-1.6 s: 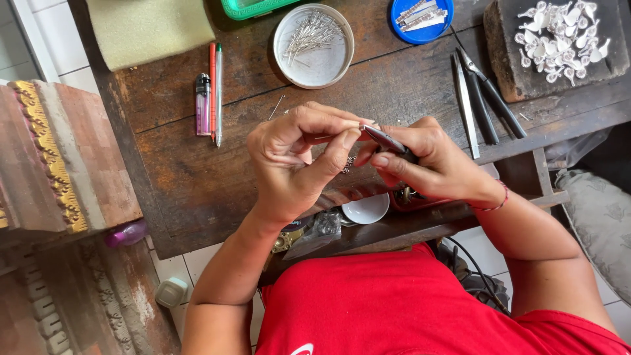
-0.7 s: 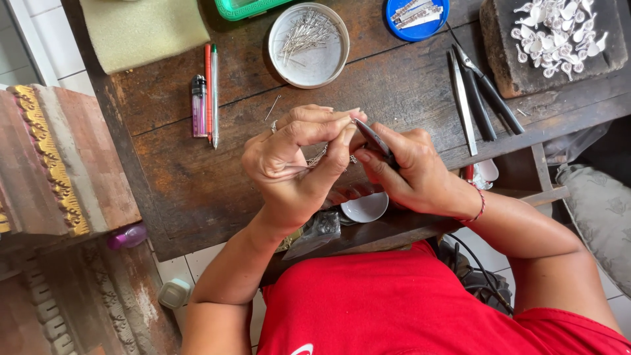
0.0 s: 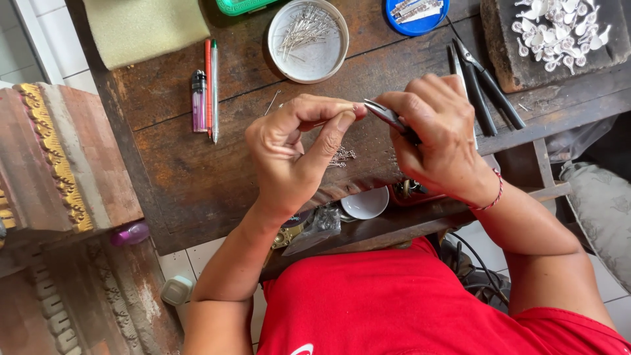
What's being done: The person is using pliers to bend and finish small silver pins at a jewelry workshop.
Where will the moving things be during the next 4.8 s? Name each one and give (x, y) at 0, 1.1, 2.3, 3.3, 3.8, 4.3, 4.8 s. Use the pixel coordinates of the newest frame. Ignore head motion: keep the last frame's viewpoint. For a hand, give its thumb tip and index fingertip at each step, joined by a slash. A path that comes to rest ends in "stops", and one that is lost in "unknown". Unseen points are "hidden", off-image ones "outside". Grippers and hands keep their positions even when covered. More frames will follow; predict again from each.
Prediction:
dark-handled needle-nose pliers: (396, 121) (392, 108) (377, 116) (393, 109) (400, 102) (393, 109) (435, 68)
left hand: (347, 115)/(349, 115) (321, 115)/(321, 107) (311, 132)/(305, 122) (328, 102)/(323, 106) (346, 81)/(337, 47) (346, 93)/(323, 81) (330, 94)/(317, 89)
right hand: (397, 117)/(381, 105) (405, 112)/(369, 84) (391, 121)/(364, 100) (379, 129)/(365, 100) (387, 108)/(378, 84) (382, 109)/(368, 87) (417, 76)/(402, 58)

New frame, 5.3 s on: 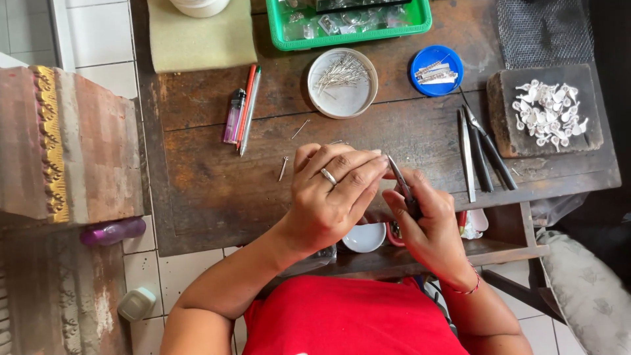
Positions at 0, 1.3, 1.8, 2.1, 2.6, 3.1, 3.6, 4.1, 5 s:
dark-handled needle-nose pliers: (404, 187) (401, 209) (401, 205) (403, 202) (403, 201) (406, 217) (407, 223) (401, 222) (392, 221)
thin silver pin: hidden (386, 180) (386, 174) (386, 172) (386, 173) (362, 189) (367, 198) (384, 196) (379, 193)
left hand: (385, 169)/(387, 162) (376, 183)/(379, 182) (375, 178)/(376, 178) (373, 176)/(374, 174) (384, 184)/(382, 181) (380, 195)/(379, 190) (380, 203)/(380, 199) (382, 202)/(380, 203) (376, 199)/(381, 199)
right hand: (386, 193)/(379, 174) (395, 228)/(372, 237) (390, 218)/(372, 230) (389, 216)/(372, 223) (385, 197)/(384, 208) (394, 228)/(378, 223) (391, 234)/(376, 230) (383, 220)/(385, 207) (381, 222)/(376, 219)

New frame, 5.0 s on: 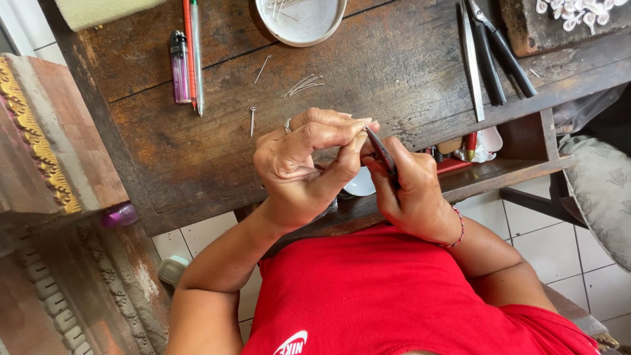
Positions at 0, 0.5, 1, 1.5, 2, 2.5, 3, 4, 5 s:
dark-handled needle-nose pliers: (385, 158) (397, 138) (388, 133) (400, 139) (393, 139) (424, 105) (417, 108) (421, 115) (396, 118)
thin silver pin: (363, 128) (363, 108) (357, 102) (363, 130) (359, 128) hidden hidden hidden hidden
thin silver pin: hidden hidden hidden hidden hidden hidden hidden (317, 54) (357, 105)
left hand: (355, 137)/(360, 136) (352, 123)/(354, 117) (357, 118)/(359, 112) (357, 124)/(363, 129) (351, 126)/(357, 131) (310, 123)/(311, 114) (333, 127)/(319, 114) (316, 56)/(308, 59) (352, 111)/(356, 108)
right hand: (373, 161)/(367, 158) (384, 146)/(370, 119) (383, 136)/(371, 121) (399, 134)/(380, 108) (382, 145)/(374, 113) (426, 102)/(402, 81) (432, 111)/(402, 83) (443, 115)/(408, 86) (395, 112)/(380, 87)

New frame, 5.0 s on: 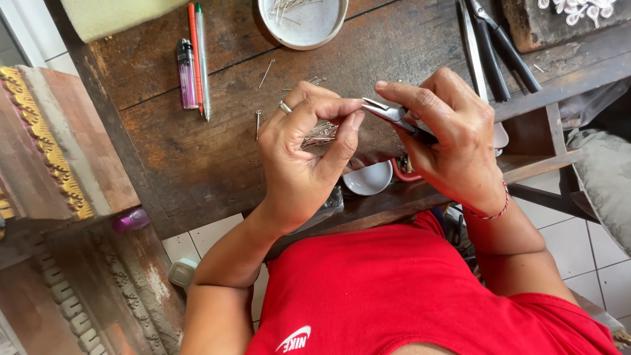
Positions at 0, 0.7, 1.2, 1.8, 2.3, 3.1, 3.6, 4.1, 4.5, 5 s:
dark-handled needle-nose pliers: (399, 117) (411, 130) (399, 145) (401, 152) (391, 146) (390, 139) (405, 152) stops
thin silver pin: (361, 106) (367, 103) (373, 113) (371, 121) (337, 122) (364, 115) (350, 133) stops
left hand: (356, 112)/(359, 108) (361, 114)/(361, 105) (361, 121)/(366, 117) (364, 128)/(366, 125) (355, 120)/(346, 128) (364, 127)/(352, 134) (369, 136)/(366, 133) (369, 131)/(365, 130) (370, 135)/(366, 131) (372, 135)/(368, 131)
right hand: (398, 111)/(383, 87) (386, 129)/(374, 103) (386, 169)/(360, 171) (400, 175)/(376, 196) (375, 166)/(359, 173) (382, 131)/(379, 122) (387, 169)/(367, 167) (386, 162)/(368, 156) (388, 164)/(370, 161) (385, 165)/(368, 153)

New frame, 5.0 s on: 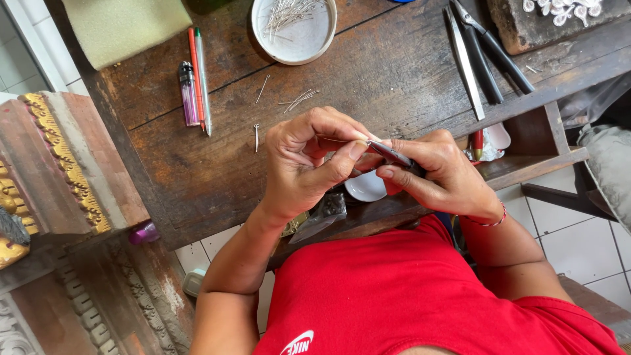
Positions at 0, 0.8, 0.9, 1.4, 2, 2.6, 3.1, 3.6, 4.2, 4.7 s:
dark-handled needle-nose pliers: (400, 159) (386, 142) (387, 140) (388, 139) (395, 147) (395, 145) (394, 132) (386, 133) (400, 141) (397, 140)
thin silver pin: (343, 140) (336, 121) (334, 118) (337, 117) (341, 133) (360, 122) (354, 106) (350, 105) (351, 140) (359, 136)
left hand: (361, 144)/(356, 141) (349, 119)/(347, 117) (347, 117)/(346, 115) (345, 118)/(348, 115) (352, 132)/(352, 127) (351, 130)/(356, 123) (345, 118)/(349, 106) (354, 116)/(350, 109) (359, 139)/(360, 133) (359, 137)/(361, 132)
right hand: (378, 172)/(361, 161) (372, 143)/(363, 133) (369, 145)/(361, 138) (368, 149)/(356, 142) (378, 155)/(374, 157) (378, 155)/(367, 142) (384, 140)/(365, 115) (374, 140)/(366, 130) (402, 123)/(387, 103) (396, 139)/(383, 110)

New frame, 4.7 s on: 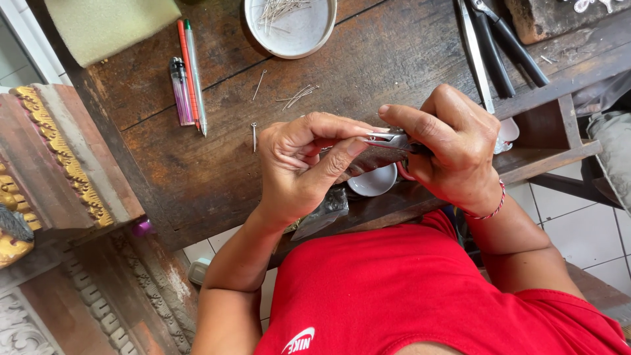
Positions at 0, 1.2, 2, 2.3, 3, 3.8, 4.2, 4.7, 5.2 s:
dark-handled needle-nose pliers: (401, 142) (388, 125) (393, 129) (396, 128) (390, 124) (401, 117) (397, 119) (415, 108) (422, 109)
thin silver pin: (361, 139) (334, 119) (332, 121) (337, 123) (351, 106) (358, 107) (357, 106) (300, 116) (297, 136)
left hand: (362, 143)/(364, 136) (346, 119)/(347, 110) (346, 125)/(348, 119) (350, 125)/(351, 117) (349, 120)/(346, 113) (354, 117)/(340, 121) (350, 114)/(340, 129) (293, 118)/(287, 125) (288, 124)/(280, 125)
right hand: (401, 141)/(386, 109) (405, 113)/(372, 95) (390, 122)/(375, 109) (392, 128)/(380, 113) (374, 125)/(368, 102) (388, 124)/(383, 109) (385, 126)/(378, 112) (400, 114)/(391, 106) (403, 111)/(395, 110)

